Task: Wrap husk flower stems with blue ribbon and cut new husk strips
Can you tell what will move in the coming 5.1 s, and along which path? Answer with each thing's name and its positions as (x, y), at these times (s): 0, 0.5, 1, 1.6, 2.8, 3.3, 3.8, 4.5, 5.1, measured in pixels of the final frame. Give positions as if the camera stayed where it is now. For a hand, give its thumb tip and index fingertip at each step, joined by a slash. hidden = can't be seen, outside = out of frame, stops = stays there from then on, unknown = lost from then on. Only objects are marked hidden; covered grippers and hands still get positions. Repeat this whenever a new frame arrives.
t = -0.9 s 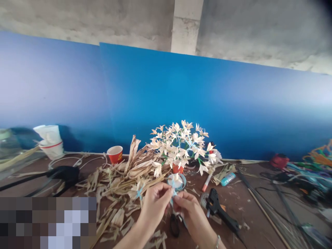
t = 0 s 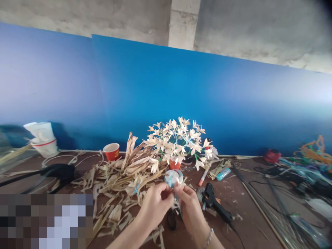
left hand: (173, 194)/(172, 200) (174, 194)/(172, 197) (173, 192)/(173, 198) (171, 190)/(171, 193) (171, 192)/(172, 198) (172, 185)/(171, 191) (175, 195)/(172, 198) (172, 194)/(170, 199) (171, 184)/(169, 191)
right hand: (176, 188)/(175, 190) (177, 189)/(176, 193) (176, 187)/(177, 191) (174, 189)/(174, 186) (176, 187)/(175, 187) (172, 192)/(174, 201) (175, 191)/(175, 186) (175, 189)/(174, 186) (172, 191)/(172, 198)

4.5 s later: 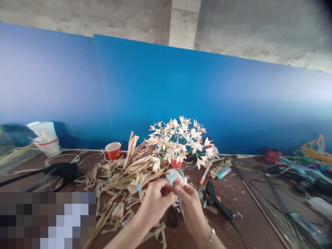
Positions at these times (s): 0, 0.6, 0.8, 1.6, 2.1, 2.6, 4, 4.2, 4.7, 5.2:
cream husk flower on a thin stem: (183, 181) (180, 175) (182, 180) (176, 175) (182, 181) (182, 183) (181, 182) (183, 181) (174, 172) (167, 179)
light blue ribbon: (179, 203) (176, 201) (176, 200) (173, 194) (177, 199) (179, 200) (178, 200) (178, 199) (170, 189) (174, 207)
left hand: (173, 192)/(172, 197) (173, 182)/(170, 189) (176, 187)/(172, 193) (172, 183)/(172, 190) (176, 189)/(171, 195) (174, 192)/(173, 197) (171, 192)/(172, 197) (171, 191)/(175, 197) (169, 182)/(170, 188) (162, 193)/(159, 198)
right hand: (176, 187)/(176, 184) (174, 189)/(174, 196) (178, 186)/(176, 181) (175, 186)/(176, 191) (178, 186)/(176, 183) (175, 186)/(175, 187) (177, 185)/(178, 191) (177, 185)/(176, 186) (173, 189)/(172, 201) (171, 190)/(170, 197)

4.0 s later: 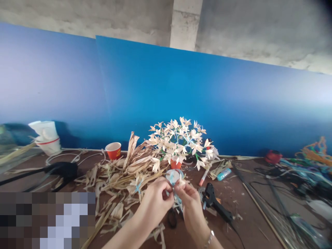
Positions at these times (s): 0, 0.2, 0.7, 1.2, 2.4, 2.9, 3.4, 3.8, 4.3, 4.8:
cream husk flower on a thin stem: (181, 183) (183, 182) (174, 173) (167, 180) (168, 187) (167, 186) (166, 183) (173, 190) (174, 202) (161, 175)
light blue ribbon: (177, 201) (178, 200) (170, 190) (173, 208) (176, 226) (177, 224) (175, 215) (177, 216) (162, 226) (168, 207)
left hand: (171, 192)/(171, 198) (171, 192)/(174, 198) (168, 183)/(169, 188) (161, 194)/(158, 198) (164, 196)/(163, 204) (164, 198)/(163, 202) (162, 193)/(159, 200) (164, 203)/(163, 206) (162, 216)/(163, 216) (157, 189)/(156, 192)
right hand: (177, 186)/(177, 192) (176, 186)/(176, 186) (172, 190)/(171, 202) (170, 191)/(169, 198) (163, 201)/(167, 211) (169, 204)/(169, 211) (167, 198)/(168, 212) (170, 191)/(168, 198) (141, 191)/(141, 195) (159, 186)/(160, 189)

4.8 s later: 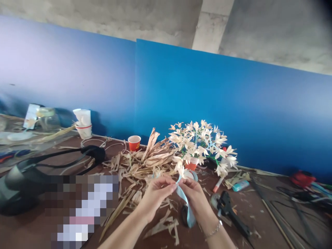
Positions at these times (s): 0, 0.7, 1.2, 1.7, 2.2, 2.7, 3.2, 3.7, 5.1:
cream husk flower on a thin stem: (181, 173) (189, 176) (199, 180) (200, 184) (201, 184) (195, 176) (196, 178) (201, 183) (208, 182)
light blue ribbon: (187, 205) (191, 210) (195, 215) (197, 215) (198, 214) (193, 214) (196, 215) (197, 217) (197, 214)
left hand: (178, 185)/(176, 188) (183, 190)/(181, 193) (194, 191)/(191, 195) (194, 194)/(191, 198) (194, 193)/(191, 199) (190, 188)/(187, 193) (191, 187)/(187, 194) (196, 191)/(189, 197) (195, 207)/(196, 205)
right hand: (178, 183)/(179, 187) (185, 185)/(185, 188) (195, 192)/(196, 195) (197, 191)/(198, 193) (198, 191)/(199, 192) (193, 191)/(194, 199) (196, 192)/(194, 195) (193, 194)/(192, 195) (201, 187)/(203, 195)

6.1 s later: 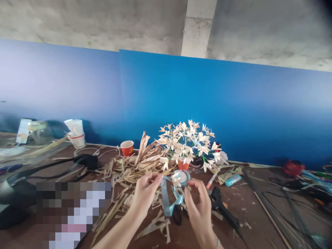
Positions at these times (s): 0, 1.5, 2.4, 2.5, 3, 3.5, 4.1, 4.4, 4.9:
cream husk flower on a thin stem: (176, 180) (179, 204) (170, 184) (163, 182) (164, 183) stops
light blue ribbon: (166, 201) (174, 199) (162, 200) (159, 199) (163, 199) (165, 199) (161, 197) (163, 199) (162, 195)
left hand: (164, 175)/(164, 179) (172, 200)/(175, 204) (160, 182)/(159, 186) (159, 180)/(158, 184) (162, 184)/(163, 188) (162, 186)/(163, 186) (161, 182)/(159, 189) (162, 183)/(160, 188) (163, 183)/(162, 188)
right hand: (186, 191)/(186, 185) (176, 206)/(174, 206) (167, 185)/(164, 179) (164, 183)/(160, 181) (168, 185)/(164, 186) (164, 188)/(162, 190) (165, 188)/(163, 187) (167, 186)/(165, 189) (168, 184)/(165, 187)

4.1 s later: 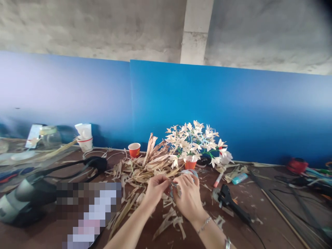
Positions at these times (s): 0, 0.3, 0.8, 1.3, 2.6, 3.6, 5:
light blue ribbon: (172, 194) (174, 196) (173, 192) (175, 187) (174, 190) stops

